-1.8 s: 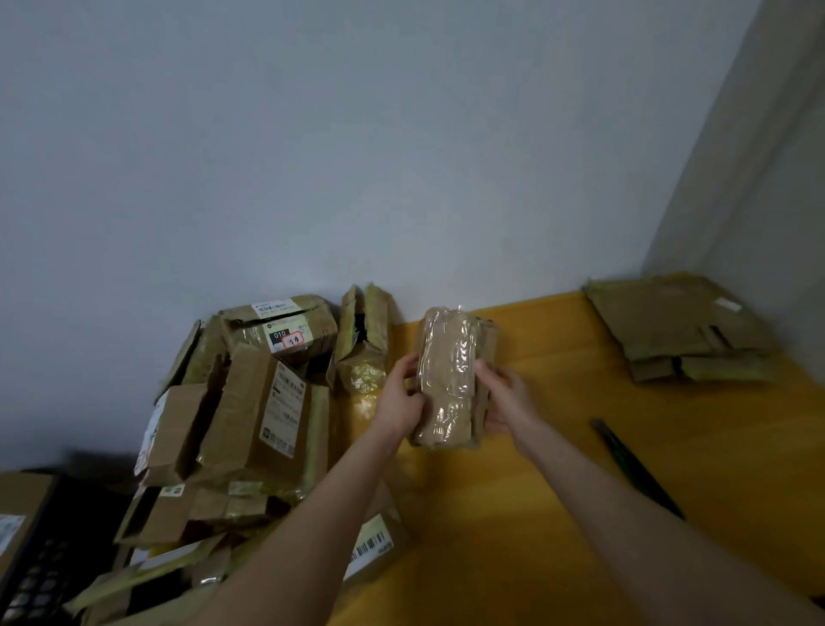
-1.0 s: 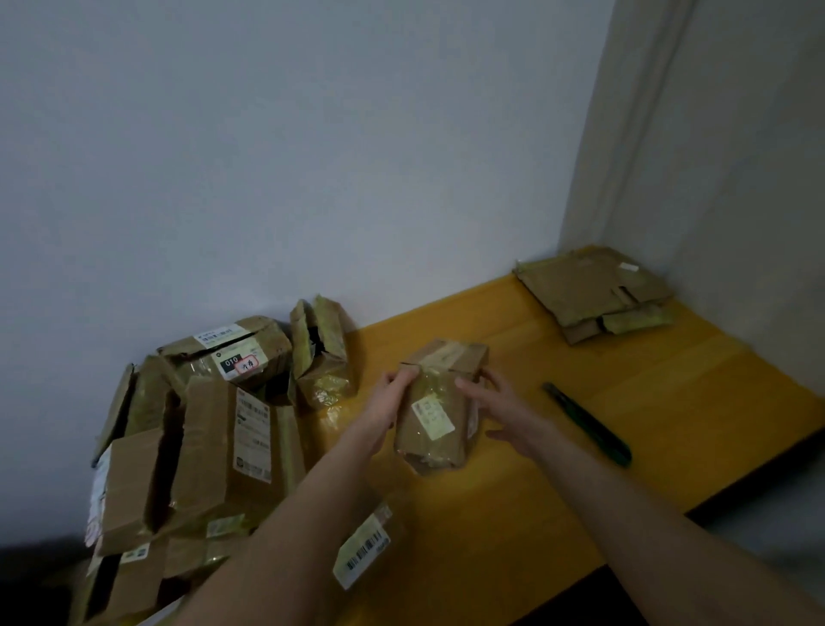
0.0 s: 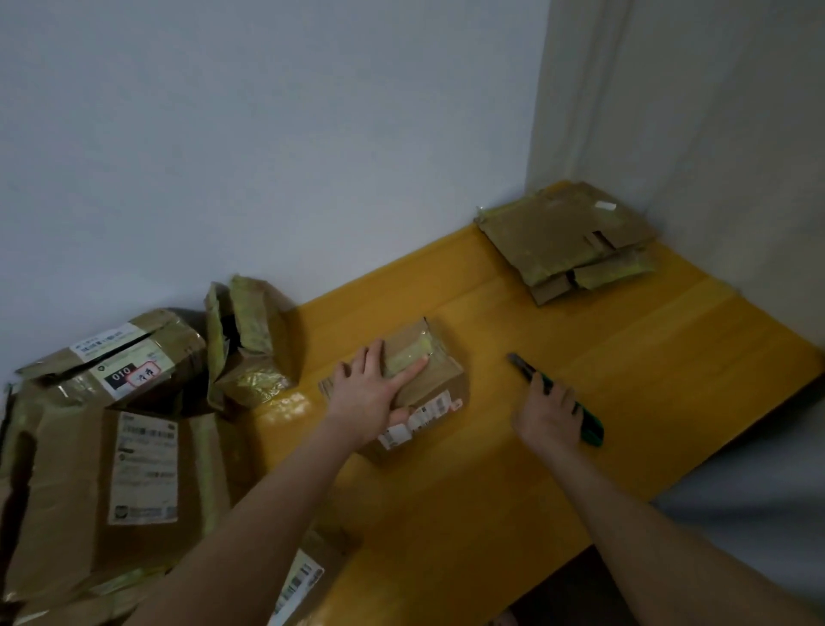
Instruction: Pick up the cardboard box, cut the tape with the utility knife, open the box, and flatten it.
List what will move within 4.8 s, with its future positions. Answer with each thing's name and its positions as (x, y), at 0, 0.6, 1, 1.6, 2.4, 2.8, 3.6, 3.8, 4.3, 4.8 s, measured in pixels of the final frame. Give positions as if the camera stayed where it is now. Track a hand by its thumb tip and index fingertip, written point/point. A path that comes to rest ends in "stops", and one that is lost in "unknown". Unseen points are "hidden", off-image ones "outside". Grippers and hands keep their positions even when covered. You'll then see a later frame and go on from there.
small taped cardboard box: (397, 387) (399, 399) (370, 386) (329, 412) (330, 414) (330, 414) (318, 396) (319, 393) (321, 417) (315, 420)
green and black utility knife: (558, 401) (528, 393) (463, 402) (408, 425) (372, 449) (363, 469) (341, 360) (327, 344) (321, 360) (326, 449)
left hand: (417, 407)/(424, 350) (408, 438)/(431, 382) (383, 421)/(403, 361) (342, 439)/(334, 354) (345, 444)/(336, 362) (344, 449)/(337, 362) (344, 377)/(265, 336) (295, 351)/(255, 345) (310, 359)/(274, 342) (299, 365)/(282, 350)
right hand: (526, 406)/(543, 372) (535, 417)/(544, 395) (457, 399)/(462, 399) (411, 410)/(412, 369) (395, 422)/(395, 418) (387, 435)/(383, 432) (355, 344)/(359, 346) (345, 328)/(349, 331) (336, 347)/(348, 349) (342, 418)/(346, 374)

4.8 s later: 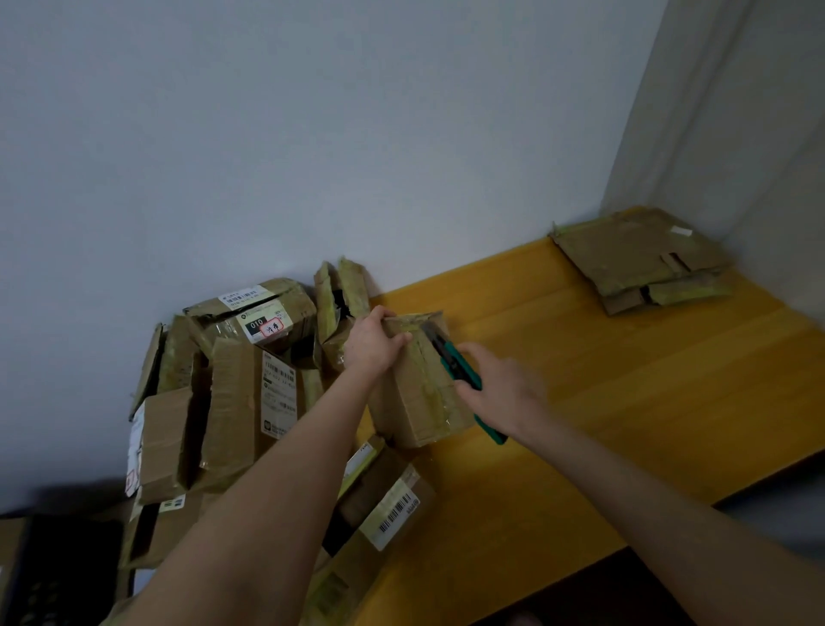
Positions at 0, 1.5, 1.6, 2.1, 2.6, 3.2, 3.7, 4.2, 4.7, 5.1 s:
small taped cardboard box: (418, 379) (397, 367) (397, 365) (407, 369) (431, 335) (407, 375) (407, 381) (412, 360) stops
green and black utility knife: (465, 381) (468, 414) (465, 413) (467, 368) (496, 283) (468, 317) (487, 353) (495, 372) (509, 393) (512, 392)
left hand: (410, 330)/(395, 317) (369, 321)/(356, 314) (366, 319)/(350, 313) (377, 313)/(371, 312) (380, 303)/(374, 315) (447, 395)/(426, 321) (448, 422)/(430, 326) (442, 396)/(438, 315) stops
right hand: (455, 373)/(457, 339) (459, 415)/(474, 425) (457, 412)/(467, 428) (458, 363)/(450, 372) (490, 281)/(483, 288) (462, 313)/(450, 320) (481, 349)/(472, 357) (484, 364)/(484, 361) (497, 384)/(496, 351) (498, 386)/(493, 352)

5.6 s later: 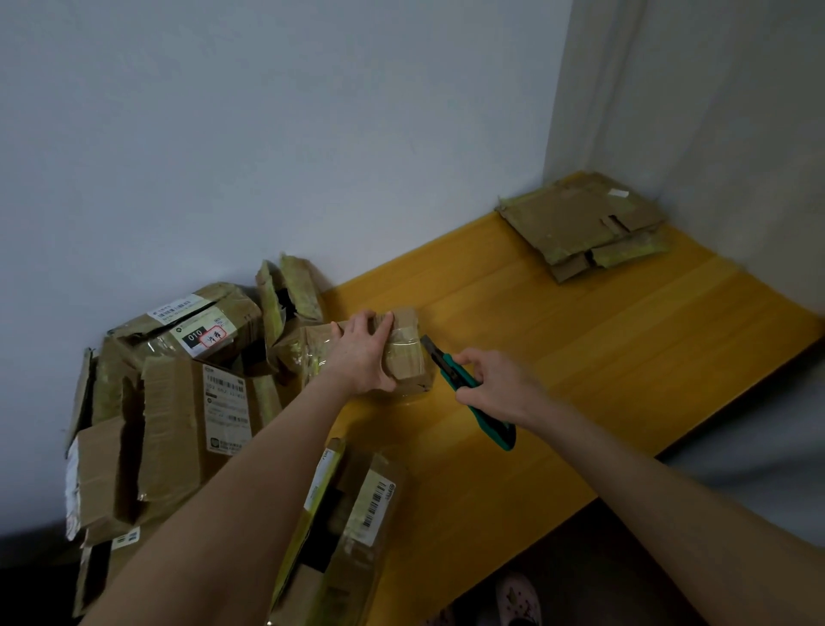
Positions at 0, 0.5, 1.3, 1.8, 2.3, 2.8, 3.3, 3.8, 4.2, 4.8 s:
small taped cardboard box: (363, 356) (371, 342) (396, 344) (383, 342) (391, 325) (407, 327) (398, 328) (402, 361) (388, 318) (396, 319)
green and black utility knife: (469, 394) (497, 384) (475, 407) stops
left hand: (400, 383)/(388, 308) (412, 339)/(368, 285) (393, 366)/(367, 307) (383, 346)/(328, 300) (346, 295)/(355, 314) (375, 303)/(377, 329) (332, 298)/(345, 308) (376, 291)/(370, 316) (319, 297)/(273, 292) (348, 331)/(306, 318)
right hand: (455, 387)/(449, 355) (489, 374)/(496, 360) (401, 348)/(417, 349) (403, 341)/(410, 356) (435, 326)/(453, 338) (437, 313)/(448, 319) (453, 306)/(467, 300) (428, 313)/(439, 284) (454, 277)/(452, 296) (464, 287)/(454, 291)

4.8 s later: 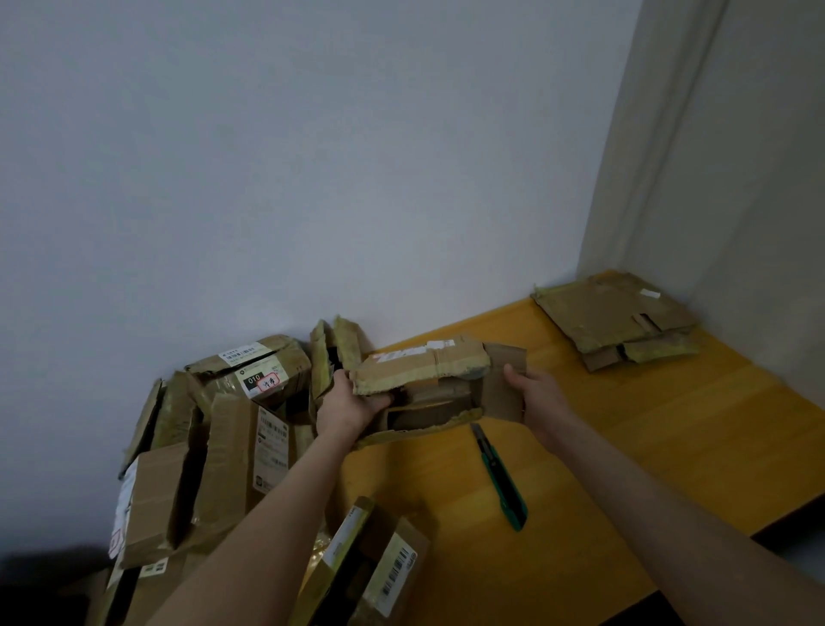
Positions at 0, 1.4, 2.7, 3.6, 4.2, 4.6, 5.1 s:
small taped cardboard box: (436, 387) (448, 412) (450, 366) (449, 360) (525, 345) (495, 346) (413, 386)
left hand: (391, 392)/(355, 376) (388, 376)/(380, 376) (406, 345)/(405, 329) (414, 332)/(415, 324) (430, 343)/(416, 377) (436, 375)/(431, 381) (376, 375)/(363, 357)
right hand: (501, 366)/(491, 368) (502, 398)/(509, 387) (516, 388)/(515, 358) (518, 331)/(512, 345) (584, 310)/(554, 307) (595, 338)/(567, 337) (497, 413)/(493, 409)

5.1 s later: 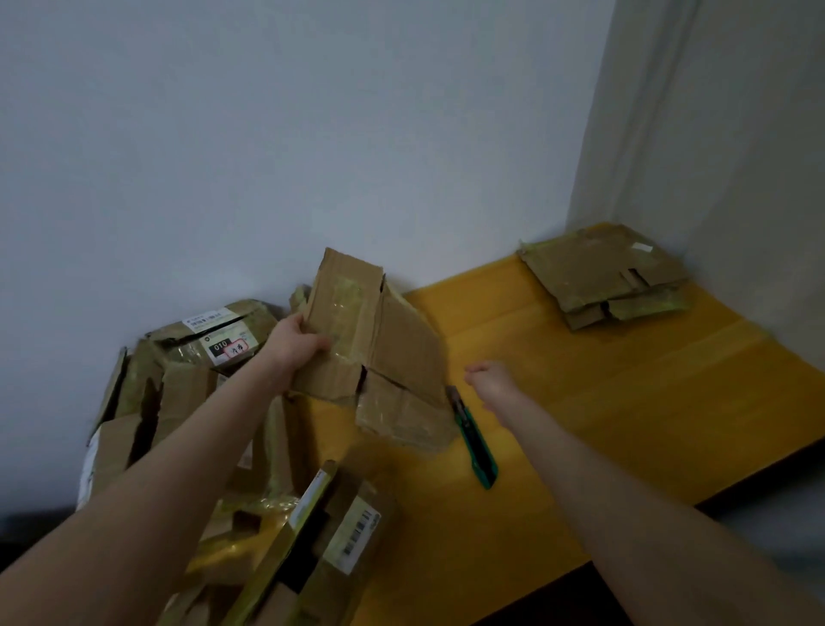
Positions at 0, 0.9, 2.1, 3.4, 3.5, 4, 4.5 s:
small taped cardboard box: (374, 351) (448, 384) (471, 394) (472, 449) stops
green and black utility knife: (473, 438) (473, 438) (568, 383) (580, 420) stops
left hand: (333, 341)/(322, 322) (414, 400)/(399, 395) (422, 412)/(408, 416) (463, 415)/(443, 387) (463, 414)/(442, 386) (477, 450)/(446, 421) (475, 458)/(447, 430)
right hand: (465, 377)/(464, 372) (480, 387)/(495, 375) (592, 401)/(593, 388) (457, 408)/(456, 377) (458, 406)/(456, 375) (465, 418)/(460, 387) (478, 444)/(477, 414)

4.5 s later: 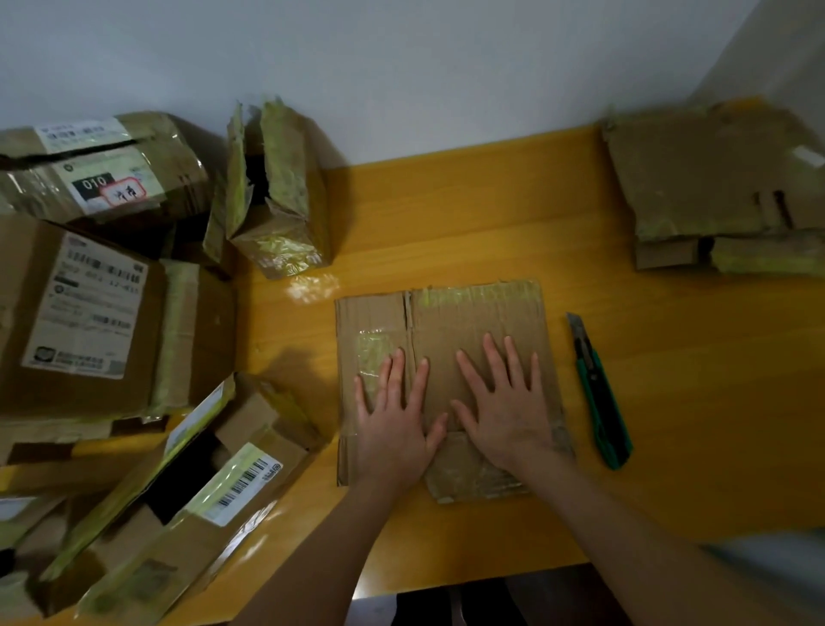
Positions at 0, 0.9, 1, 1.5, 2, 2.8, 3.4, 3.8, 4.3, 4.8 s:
small taped cardboard box: (450, 390) (449, 388) (450, 375) (591, 283) (766, 266) (780, 277) stops
green and black utility knife: (599, 392) (599, 392) (599, 392) (599, 392) (599, 392) (599, 392) (599, 392) (599, 392) (593, 377) (496, 433)
left hand: (444, 410)/(419, 363) (409, 378)/(358, 360) (406, 359)/(357, 351) (504, 287)/(470, 271) (723, 250)/(706, 235) (573, 288)/(550, 232) (263, 377)/(242, 314) (350, 429)/(365, 369) (491, 450)/(495, 398) (420, 453)/(425, 393)
right hand: (452, 394)/(464, 352) (513, 394)/(548, 360) (533, 371)/(554, 332) (803, 291)/outside outside (634, 261)/(638, 223) (290, 373)/(311, 337) (383, 442)/(414, 396) (569, 434)/(604, 387) (506, 451)/(527, 418)

